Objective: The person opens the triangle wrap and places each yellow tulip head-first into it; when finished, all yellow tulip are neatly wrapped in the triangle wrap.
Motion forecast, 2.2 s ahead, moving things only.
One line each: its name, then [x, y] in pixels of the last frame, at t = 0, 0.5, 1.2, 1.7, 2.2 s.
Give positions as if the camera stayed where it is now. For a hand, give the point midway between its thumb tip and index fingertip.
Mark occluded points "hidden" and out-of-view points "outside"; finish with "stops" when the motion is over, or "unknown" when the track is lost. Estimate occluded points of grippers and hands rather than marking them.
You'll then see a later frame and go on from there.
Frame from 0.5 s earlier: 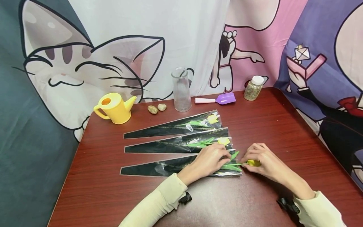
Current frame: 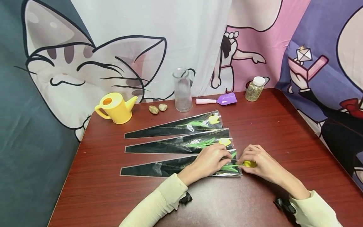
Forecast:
yellow tulip with green stem: [239, 165] [239, 166] [240, 166] [239, 166] [230, 168]
right hand: [240, 167] [252, 160] [260, 167] [256, 168] [248, 168]

